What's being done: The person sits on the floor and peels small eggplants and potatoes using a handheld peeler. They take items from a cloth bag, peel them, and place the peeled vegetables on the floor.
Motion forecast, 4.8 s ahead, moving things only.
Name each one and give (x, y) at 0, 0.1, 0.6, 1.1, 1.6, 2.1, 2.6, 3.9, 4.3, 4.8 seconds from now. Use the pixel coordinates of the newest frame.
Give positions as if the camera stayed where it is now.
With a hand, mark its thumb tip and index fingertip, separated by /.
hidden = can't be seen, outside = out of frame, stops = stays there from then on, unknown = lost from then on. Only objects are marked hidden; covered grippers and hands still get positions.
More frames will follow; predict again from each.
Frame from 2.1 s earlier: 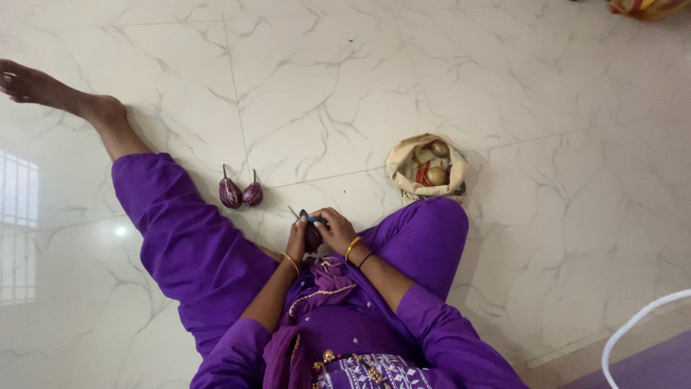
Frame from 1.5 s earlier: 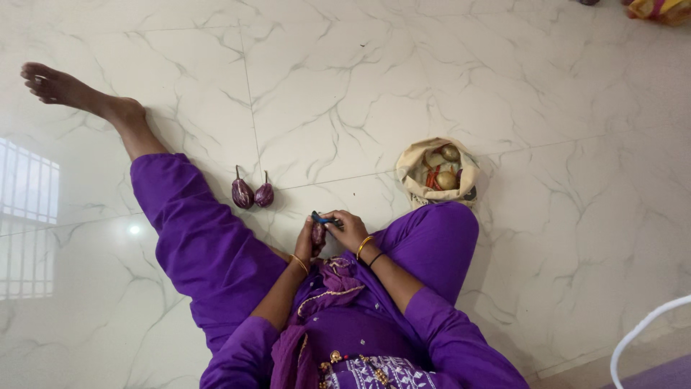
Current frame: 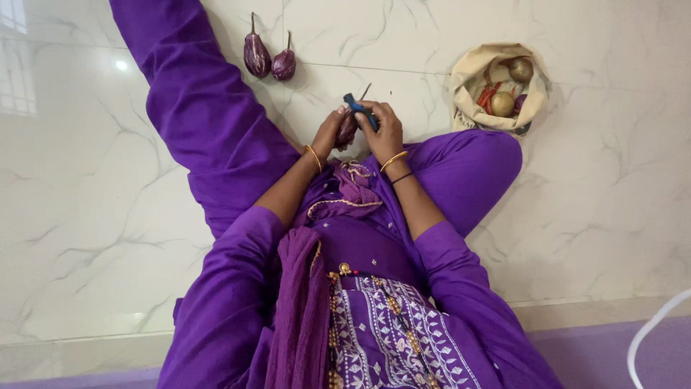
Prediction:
blue handheld peeler: (358, 108) (362, 106) (365, 106) (361, 102) (358, 105) (352, 113) (361, 110) (529, 101) (529, 90) (537, 85)
striped purple eggplant: (347, 130) (349, 128) (350, 121) (349, 120) (348, 114) (345, 115) (310, 76) (314, 57) stops
left hand: (337, 107)/(350, 123) (338, 105)/(351, 126) (335, 108)/(350, 115) (339, 102)/(357, 119) (332, 99)/(352, 118) (338, 99)/(354, 121) (319, 86)/(300, 67) (310, 82)/(301, 47) (318, 87)/(312, 60) (317, 88)/(313, 64)
right hand: (358, 115)/(360, 103) (360, 112)/(364, 102) (365, 112)/(363, 95) (364, 106)/(365, 91) (362, 111)/(364, 100) (356, 117)/(357, 96) (365, 113)/(371, 91) (476, 138)/(524, 101) (469, 118)/(527, 88) (503, 100)/(536, 74)

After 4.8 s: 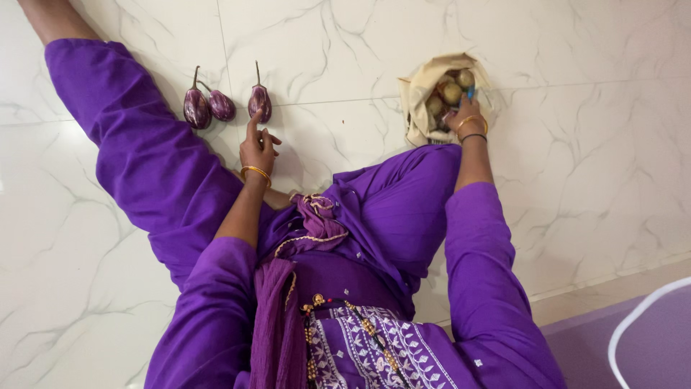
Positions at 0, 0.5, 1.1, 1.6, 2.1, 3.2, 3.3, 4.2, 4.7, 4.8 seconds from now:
blue handheld peeler: (470, 94) (461, 100) (465, 93) (482, 67) (523, 88) hidden hidden (482, 178) (345, 158) (318, 171)
striped purple eggplant: hidden hidden (447, 108) (466, 92) (495, 100) (461, 127) (460, 126) (500, 176) (329, 150) (296, 157)
left hand: (266, 131)/(258, 110) (271, 133)/(272, 118) (277, 136)/(282, 129) (286, 139)/(291, 130) (312, 163)/(318, 159) (310, 164)/(314, 161) (310, 164)/(313, 161) (312, 167)/(314, 164) (314, 156)/(309, 140) (302, 147)/(301, 144)
right hand: (443, 112)/(467, 84) (433, 146)/(457, 98) (431, 118)/(461, 84) (460, 107)/(471, 78) (478, 111)/(503, 97) (445, 127)/(468, 126) (446, 128)/(463, 123) (518, 173)/(500, 164) (327, 164)/(337, 139) (313, 178)/(311, 163)

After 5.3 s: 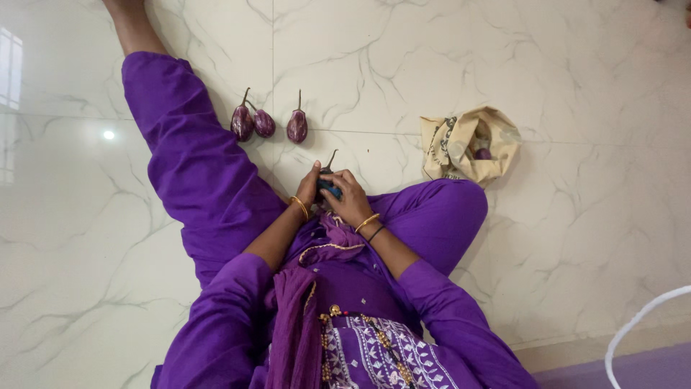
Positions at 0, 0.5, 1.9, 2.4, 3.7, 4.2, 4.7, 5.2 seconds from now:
blue handheld peeler: (329, 188) (326, 173) (337, 166) (342, 163) (341, 168) (345, 161) (339, 163) (337, 165)
left hand: (315, 160)/(330, 172) (303, 154)/(320, 172) (312, 161)/(318, 163) (320, 159)/(327, 177) stops
right hand: (323, 192)/(322, 177) (319, 178)/(320, 166) (337, 171)/(335, 160) (339, 166)/(343, 158) (337, 167)/(338, 161) (344, 163)/(348, 156) (339, 166)/(341, 158) (336, 166)/(339, 158)

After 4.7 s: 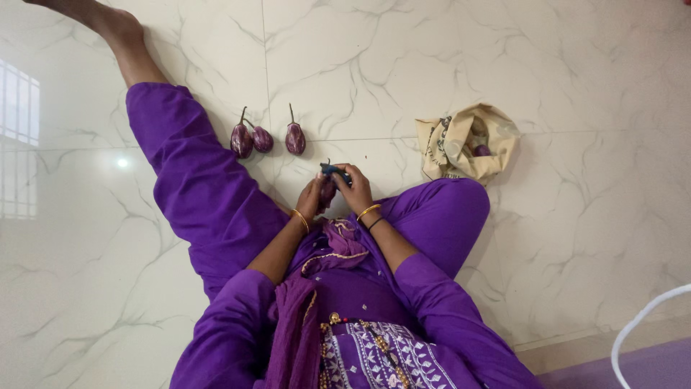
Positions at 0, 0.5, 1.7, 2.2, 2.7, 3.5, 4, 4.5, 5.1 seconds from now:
blue handheld peeler: (335, 172) (333, 174) (336, 171) (329, 175) (334, 177) (333, 173) (323, 184) (334, 171) (391, 150)
striped purple eggplant: (327, 190) (321, 186) (324, 185) (317, 177) (316, 171) (328, 191) (312, 181) (291, 163) (279, 157)
left hand: (320, 175)/(329, 187) (311, 171)/(326, 185) (316, 174)/(326, 179) (310, 168)/(319, 175) (319, 178)/(314, 170) (320, 178)/(328, 184) (305, 174)/(313, 177) (302, 167)/(277, 151) (302, 174)/(288, 148)
right hand: (334, 175)/(336, 166) (332, 174)/(333, 166) (335, 173)/(336, 166) (328, 180)/(330, 172) (336, 180)/(333, 170) (334, 175)/(335, 168) (324, 188)/(323, 180) (333, 175)/(337, 170) (393, 157)/(402, 137)

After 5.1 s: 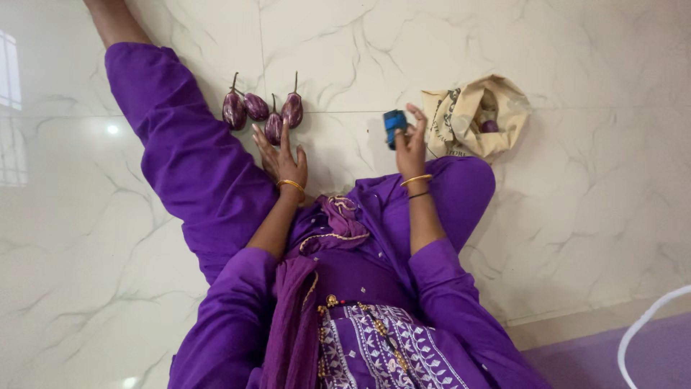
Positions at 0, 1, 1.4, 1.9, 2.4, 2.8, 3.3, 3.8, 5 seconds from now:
blue handheld peeler: (395, 126) hidden hidden (533, 129) (372, 159) (320, 180) (336, 165) (339, 171) (338, 163)
small purple eggplant: (489, 128) (496, 131) (490, 129) (528, 116) (347, 163) (324, 160) (323, 175) (319, 179) (322, 174)
left hand: (299, 149)/(284, 120) (307, 151)/(289, 126) (306, 152)/(289, 128) (307, 152)/(292, 129) (323, 154)/(342, 161) (319, 152)/(330, 159) (317, 155)/(326, 164) (315, 158)/(327, 170) (313, 155)/(323, 171)
right hand: (398, 134)/(408, 113) (485, 136)/(506, 125) (484, 122)/(496, 121) (525, 114)/(534, 117) (363, 170)/(365, 147) (324, 174)/(314, 159) (333, 167)/(325, 152) (328, 172)/(324, 163) (333, 167)/(331, 155)

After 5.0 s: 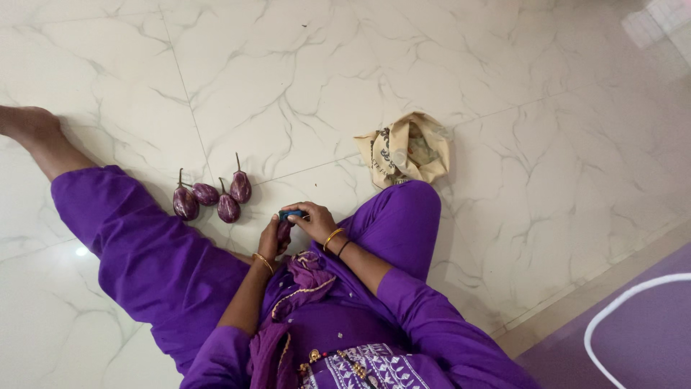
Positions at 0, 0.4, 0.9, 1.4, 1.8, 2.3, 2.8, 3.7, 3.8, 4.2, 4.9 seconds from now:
blue handheld peeler: (292, 214) (288, 224) (285, 229) (282, 232) (287, 227) (291, 217) (293, 212) (293, 212) (295, 214) (291, 214) (296, 209)
left hand: (271, 215)/(286, 227) (265, 211)/(282, 223) (267, 214)/(283, 222) (263, 213)/(280, 220) (266, 213)/(281, 219) (271, 212)/(288, 224) (270, 215)/(290, 225) (275, 211)/(275, 218) (278, 214)/(280, 219) (274, 214)/(290, 225) (286, 220)/(290, 210)
right hand: (288, 219)/(284, 209) (283, 229)/(279, 220) (282, 236)/(277, 224) (280, 239)/(274, 228) (284, 232)/(278, 221) (287, 223)/(283, 212) (287, 218)/(283, 208) (290, 219)/(287, 209) (290, 219)/(287, 209) (286, 219)/(285, 209) (291, 214)/(291, 204)

